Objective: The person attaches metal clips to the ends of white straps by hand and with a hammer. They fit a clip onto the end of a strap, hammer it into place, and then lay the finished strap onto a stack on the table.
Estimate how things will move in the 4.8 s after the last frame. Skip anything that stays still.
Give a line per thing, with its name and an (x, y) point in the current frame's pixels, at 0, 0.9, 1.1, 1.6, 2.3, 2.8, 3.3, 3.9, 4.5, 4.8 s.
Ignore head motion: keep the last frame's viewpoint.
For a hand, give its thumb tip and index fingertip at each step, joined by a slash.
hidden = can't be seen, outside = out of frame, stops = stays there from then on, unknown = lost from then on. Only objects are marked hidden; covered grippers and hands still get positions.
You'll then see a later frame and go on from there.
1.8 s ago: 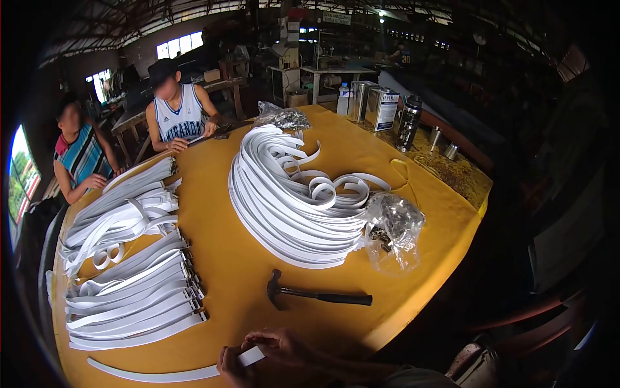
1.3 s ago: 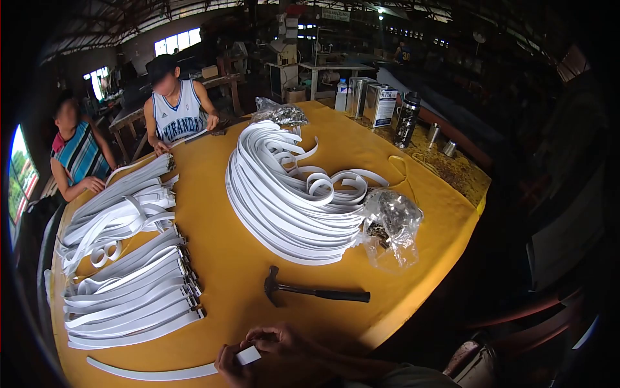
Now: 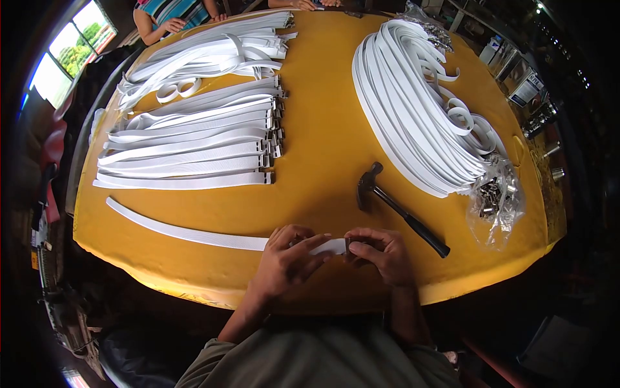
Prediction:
white strap: (221, 240) (215, 242) (215, 243) (214, 247) (212, 247) (208, 249) (205, 251) (205, 254) stops
metal clip: (348, 246) (342, 250) (338, 251) (334, 252) (330, 249) (323, 253) (318, 258) (320, 256) (321, 254) (318, 252)
left hand: (324, 259)/(326, 236) (321, 266)/(326, 241) (317, 264)/(322, 240) (314, 266)/(320, 243) (318, 259)/(321, 244) (315, 256)/(314, 254) (312, 259)/(308, 252) (309, 255)/(306, 248) (314, 257)/(310, 250) (310, 260)/(311, 252)
right hand: (354, 245)/(347, 236) (345, 247)/(339, 240) (341, 249)/(333, 243) (335, 250)/(328, 244) (329, 251)/(326, 242) (323, 259)/(325, 238) (317, 263)/(321, 227) (317, 270)/(327, 229) (317, 264)/(327, 239) (318, 259)/(324, 238)

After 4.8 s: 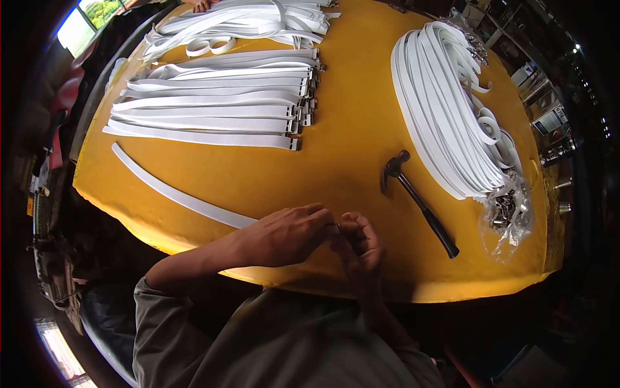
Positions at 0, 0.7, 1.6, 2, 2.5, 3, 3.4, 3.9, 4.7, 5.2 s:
white strap: (217, 213) (216, 212) (221, 200) stops
metal clip: (337, 227) (338, 222) (345, 209) (344, 215) (342, 215) (342, 216) (340, 213) (341, 216) (342, 216) (346, 212)
black claw hammer: (418, 201) (418, 201) (418, 201) (415, 198) (391, 224) (378, 226) (373, 232) (373, 227) (402, 214) (420, 207)
left hand: (329, 234)/(330, 225) (329, 232)/(325, 227) (330, 225)/(334, 208) (330, 226)/(334, 206) (330, 227)/(332, 208) (331, 227)/(331, 206) (329, 225)/(330, 208) (330, 227)/(330, 209) (335, 227)/(334, 206) (338, 224)/(342, 204)
right hand: (334, 234)/(343, 215) (333, 228)/(342, 209) (347, 215)/(350, 206) (400, 195)/(410, 181) (383, 222)/(386, 219) (363, 231)/(369, 222) (362, 237)/(368, 228) (363, 232)/(368, 221) (388, 217)/(394, 209) (400, 193)/(407, 182)

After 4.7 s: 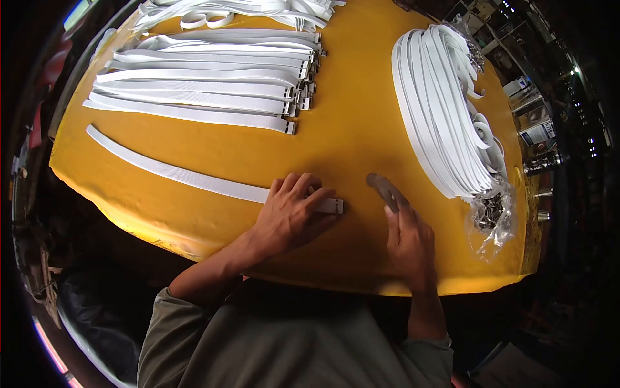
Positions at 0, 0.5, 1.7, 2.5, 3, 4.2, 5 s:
white strap: (207, 182) (205, 181) (206, 143) (194, 115) (180, 108) stops
metal clip: (339, 207) (344, 202) (377, 162) (287, 107) stops
black claw hammer: (395, 208) (413, 202) hidden (415, 206) stops
left hand: (330, 217)/(331, 195) (334, 214)/(340, 194) (57, 100)/(54, 117) (129, 88)/(116, 88) (183, 90)/(179, 75) (286, 146)/(283, 109) (285, 145)/(281, 109)
right hand: (387, 210)/(391, 203) (398, 187)/(406, 177) (376, 159)/(376, 153) (295, 103)/(296, 97) (348, 121)/(347, 119) (431, 145)/(437, 135) (420, 149)/(420, 137)

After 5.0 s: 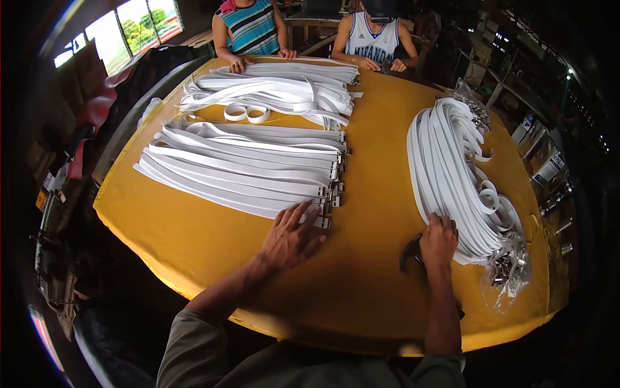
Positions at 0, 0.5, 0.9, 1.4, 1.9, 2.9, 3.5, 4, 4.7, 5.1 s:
white strap: (412, 175) (400, 202) (418, 260) (332, 261) (314, 291) (226, 263) (249, 271) (246, 270) (267, 276) (266, 276)
left hand: (320, 238)/(316, 208) (332, 239)/(331, 204) (376, 229)/(400, 213) (216, 205)/(222, 197) (263, 281)/(254, 255) (307, 299)/(318, 282) (345, 301)/(353, 287) (345, 302)/(353, 287) (354, 299)/(357, 287) (354, 298)/(355, 287)
right hand: (433, 228)/(432, 217) (416, 273)/(414, 255) (481, 328)/(484, 319) (479, 297)/(478, 290) (476, 308)/(472, 302) (341, 300)/(339, 289) (377, 297)/(378, 291) (377, 298)/(377, 290) (491, 279)/(493, 271) (494, 285)/(495, 281)

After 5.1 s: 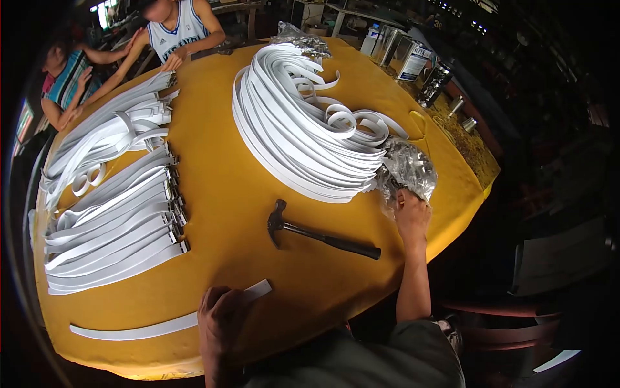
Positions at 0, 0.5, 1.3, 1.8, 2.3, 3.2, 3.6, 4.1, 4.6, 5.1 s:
metal clip: hidden (398, 199) (288, 277) (289, 275) (288, 271) (268, 287) (266, 298) (267, 294) (263, 293) (276, 278)
left hand: (247, 304)/(239, 295) (240, 303)/(235, 293) (260, 340)/(258, 318) outside (254, 303)/(250, 288) (260, 294)/(254, 286) (258, 302)/(258, 286) (255, 307)/(262, 297) (258, 300)/(256, 293) (257, 298)/(247, 278)
right hand: (399, 202)/(399, 197) (395, 213)/(397, 204) (296, 280)/(295, 270) (293, 280)/(292, 269) (295, 273)/(292, 266) (271, 276)/(267, 269) (270, 293)/(266, 283) (269, 304)/(266, 276) (267, 300)/(263, 275) (282, 277)/(275, 267)

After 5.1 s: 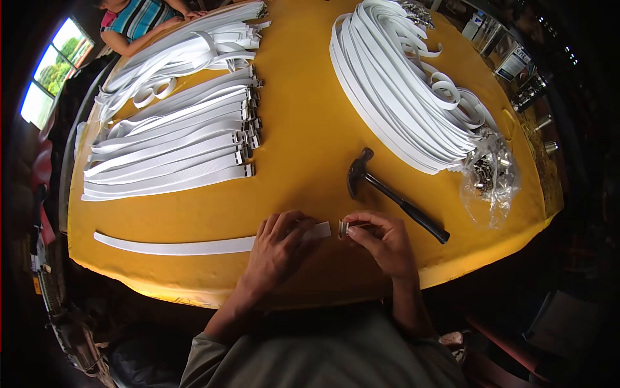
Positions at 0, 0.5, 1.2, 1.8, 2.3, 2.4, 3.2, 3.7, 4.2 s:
white strap: (211, 247) (214, 245) (208, 246) (202, 244) (200, 247) (200, 248) (186, 255) (184, 262) (183, 266)
metal clip: (343, 229) (339, 234) (336, 240) (330, 240) (328, 243) (327, 244) (318, 242) (318, 247) (311, 251)
left hand: (313, 244)/(312, 220) (313, 250)/(314, 227) (315, 254)/(317, 231) (309, 253)/(313, 233) (310, 256)/(316, 236) (310, 255)/(316, 237) (309, 249)/(309, 243) (308, 251)/(311, 249) (305, 261)/(311, 254)
right hand: (351, 229)/(346, 217) (347, 232)/(340, 222) (339, 239)/(332, 231) (332, 239)/(326, 232) (328, 240)/(324, 234) (327, 240)/(323, 233) (322, 248)/(322, 225) (318, 258)/(319, 231) (313, 262)/(316, 232)

